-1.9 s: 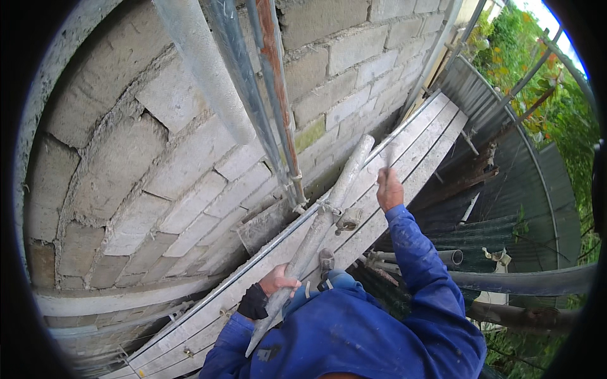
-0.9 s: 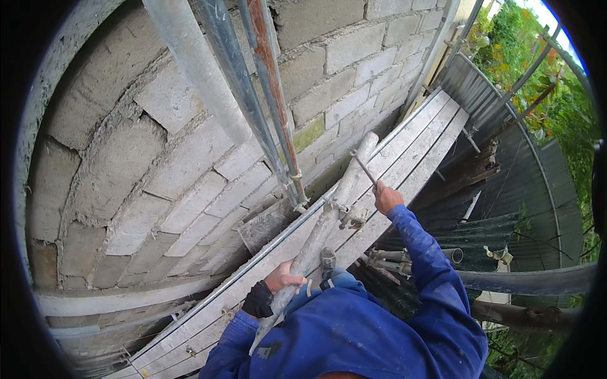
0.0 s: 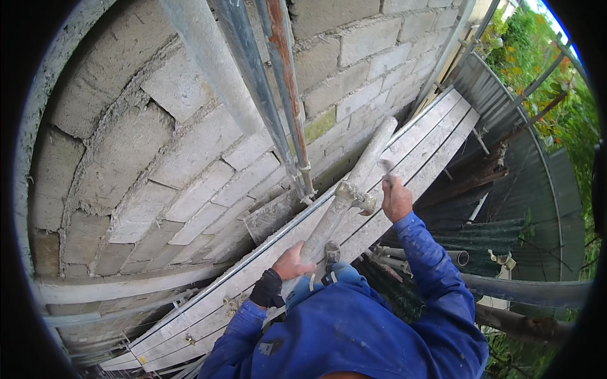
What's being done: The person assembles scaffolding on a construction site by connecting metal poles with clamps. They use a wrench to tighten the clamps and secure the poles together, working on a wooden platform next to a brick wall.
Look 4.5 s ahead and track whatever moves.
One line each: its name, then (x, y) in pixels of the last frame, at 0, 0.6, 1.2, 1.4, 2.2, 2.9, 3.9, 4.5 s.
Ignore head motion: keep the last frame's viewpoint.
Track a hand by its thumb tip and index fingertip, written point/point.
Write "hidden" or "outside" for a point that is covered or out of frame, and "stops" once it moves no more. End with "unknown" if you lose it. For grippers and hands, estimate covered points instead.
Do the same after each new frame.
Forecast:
short grey scaffold pipe: (334, 214) (340, 212) (343, 196) (321, 195) (313, 199) (296, 221) (312, 230) (315, 229)
steel ring wrench: (389, 177) (425, 168) (427, 132) (376, 144) (361, 180) (324, 228) (330, 236) (335, 234)
metal scaffold clamp: (354, 197) (350, 196) (343, 195) (319, 204) (320, 186) (302, 217) (322, 218) (327, 216)
left hand: (315, 267)/(309, 246) (312, 262)/(303, 242) (320, 236)/(311, 216) (315, 227)/(308, 211) (305, 196)/(285, 171) (299, 239)/(282, 208) (320, 239)/(317, 212) (323, 237)/(322, 211)
right hand: (384, 185)/(386, 184) (404, 171)/(401, 172) (416, 132)/(387, 124) (352, 158)/(334, 142) (351, 194)/(351, 183) (324, 242)/(324, 240) (328, 252)/(333, 241) (334, 250)/(333, 240)

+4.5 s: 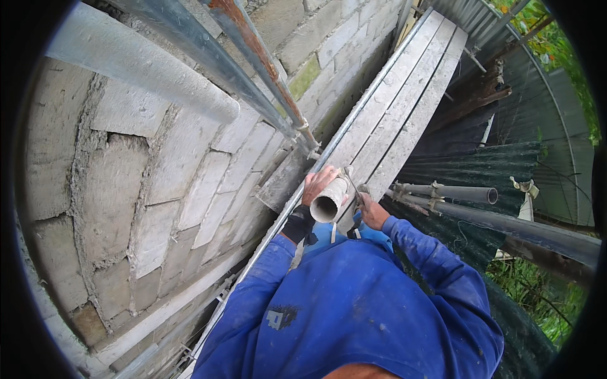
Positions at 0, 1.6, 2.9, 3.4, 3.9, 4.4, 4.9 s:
short grey scaffold pipe: (335, 192) (335, 185) (344, 223) (345, 225) (349, 218) (343, 188) (352, 186)
steel ring wrench: (356, 190) (374, 167) (393, 185) (375, 203) (389, 182) (368, 190) (370, 184)
metal scaffold clamp: (343, 175) (343, 172) (350, 211) (350, 211) (355, 206) (354, 171) (357, 168)
left hand: (345, 198)/(337, 172) (346, 193)/(337, 167) (344, 227)/(346, 207) (343, 230)/(345, 210) (349, 223)/(351, 201) (352, 194)/(346, 167) (354, 189)/(352, 164)
right hand: (359, 208)/(355, 197) (368, 189)/(371, 179) (385, 217)/(384, 201) (383, 223)/(380, 207) (392, 205)/(389, 200) (373, 206)/(372, 203) (374, 207)/(375, 195)

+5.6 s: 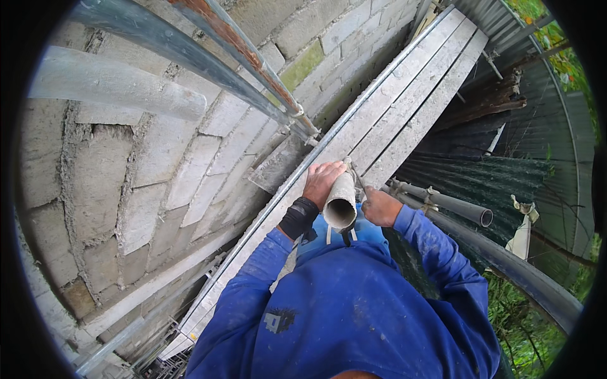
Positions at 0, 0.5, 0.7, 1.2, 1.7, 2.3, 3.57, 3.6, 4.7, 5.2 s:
short grey scaffold pipe: (343, 189) (336, 191) (346, 197) (363, 195) (351, 190) (345, 188) (339, 188) stops
steel ring wrench: (360, 185) (356, 184) (358, 178) (375, 166) (366, 174) (362, 183) (353, 153) (353, 152) (358, 181) (355, 181)
metal scaffold clamp: (348, 169) (345, 168) (354, 180) (369, 178) (359, 173) (351, 168) (343, 173) stops
left hand: (342, 186)/(346, 165) (334, 181)/(339, 166) (346, 198)/(349, 176) (362, 204)/(366, 178) (349, 187)/(354, 170) (344, 184)/(347, 166) (338, 187)/(340, 171) stops
right hand: (362, 208)/(359, 188) (362, 210)/(362, 191) (360, 178)/(357, 171) (373, 150)/(376, 143) (369, 176)/(370, 170) (365, 209)/(365, 197) (344, 168)/(350, 172) (344, 168)/(350, 171) (360, 194)/(363, 197) (357, 199)/(358, 192)

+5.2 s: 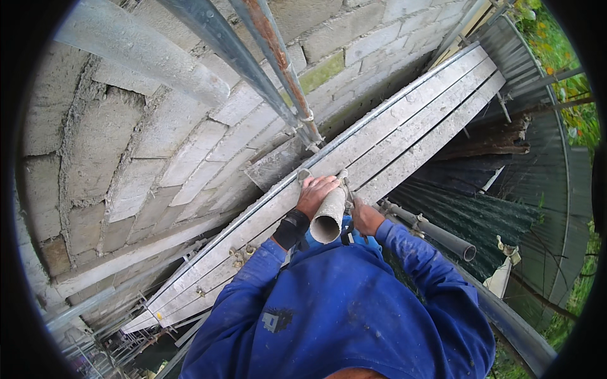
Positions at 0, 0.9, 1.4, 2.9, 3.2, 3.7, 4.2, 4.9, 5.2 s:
short grey scaffold pipe: (334, 202) (336, 190) (331, 198) (327, 196) (333, 197) (337, 201) (341, 202) (338, 194) (343, 191)
steel ring wrench: (351, 195) (355, 155) (355, 198) (352, 196) (355, 198) (355, 203) (355, 197) (355, 157) (358, 179)
right hand: (349, 213)/(351, 206) (357, 152)/(362, 151) (361, 225)/(363, 212) (355, 212)/(355, 217) (353, 218)/(357, 220) (353, 216)/(355, 225) (351, 203)/(350, 195) (355, 141)/(357, 140) (364, 198)/(366, 197)

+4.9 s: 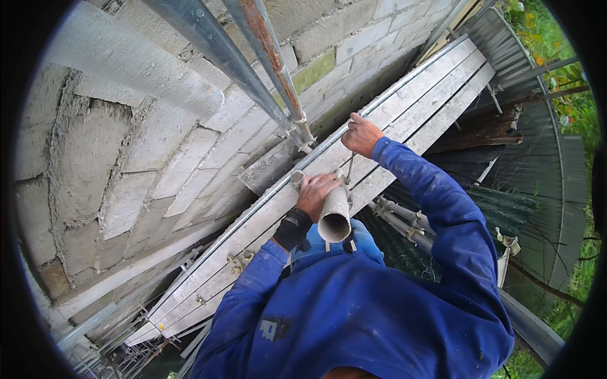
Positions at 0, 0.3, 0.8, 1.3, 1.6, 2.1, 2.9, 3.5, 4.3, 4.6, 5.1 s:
short grey scaffold pipe: (337, 198) (342, 195) (339, 205) (336, 211) (336, 207) (335, 193) (337, 211) (334, 189) (328, 185) (342, 194) (352, 198)
steel ring wrench: (352, 159) (358, 183) (356, 208) (350, 182) (354, 160) (356, 197) (351, 174) (357, 190) (371, 152) (364, 163) (373, 165)
metal scaffold clamp: (342, 182) (348, 179) (346, 190) (341, 195) (341, 190) (343, 178) (342, 198) (340, 175) (328, 178) (339, 179) (329, 191)
left hand: (335, 206)/(340, 182) (341, 202)/(344, 177) (338, 209)/(343, 186) (338, 214)/(342, 192) (339, 209)/(343, 188) (335, 198)/(339, 177) (336, 210)/(342, 193) (336, 198)/(337, 174) (332, 200)/(330, 172) (345, 203)/(344, 176) (336, 196)/(327, 179)
right hand: (351, 143)/(353, 142) (365, 201)/(367, 200) (353, 234)/(352, 227) (351, 175)/(345, 164) (355, 137)/(352, 134) (365, 226)/(368, 216) (351, 153)/(344, 147) (365, 218)/(367, 216) (358, 159)/(355, 160) (352, 176)/(351, 181) (361, 179)/(359, 184)

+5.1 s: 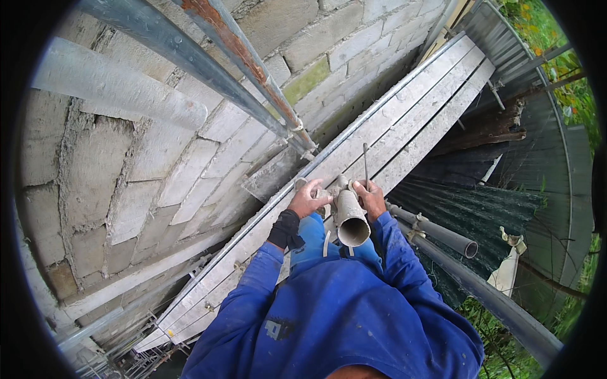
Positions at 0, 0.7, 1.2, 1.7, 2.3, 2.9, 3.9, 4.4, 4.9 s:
short grey scaffold pipe: (347, 202) (345, 209) (352, 213) (376, 179) (373, 181) (310, 195) (262, 207) (247, 211) (253, 213)
steel ring wrench: (366, 169) (349, 166) (359, 201) (383, 187) (375, 191) (355, 193) (298, 209) (257, 208) (275, 211)
metal scaffold clamp: (327, 196) (326, 206) (335, 210) (301, 220) (252, 259) (252, 259) hidden hidden hidden
left hand: (330, 200)/(322, 184) (326, 200)/(326, 196) (330, 208)/(330, 201) (278, 229)/(281, 229) (291, 229)/(292, 228) (309, 210)/(288, 183) (240, 219)/(234, 188) (217, 216)/(207, 189) (229, 214)/(215, 196)
right hand: (355, 183)/(353, 188) (344, 181)/(341, 186) (364, 194)/(349, 203) (375, 168)/(369, 177) (367, 171)/(359, 179) (351, 198)/(349, 203) (290, 224)/(293, 217) (260, 231)/(259, 222) (273, 235)/(275, 223)

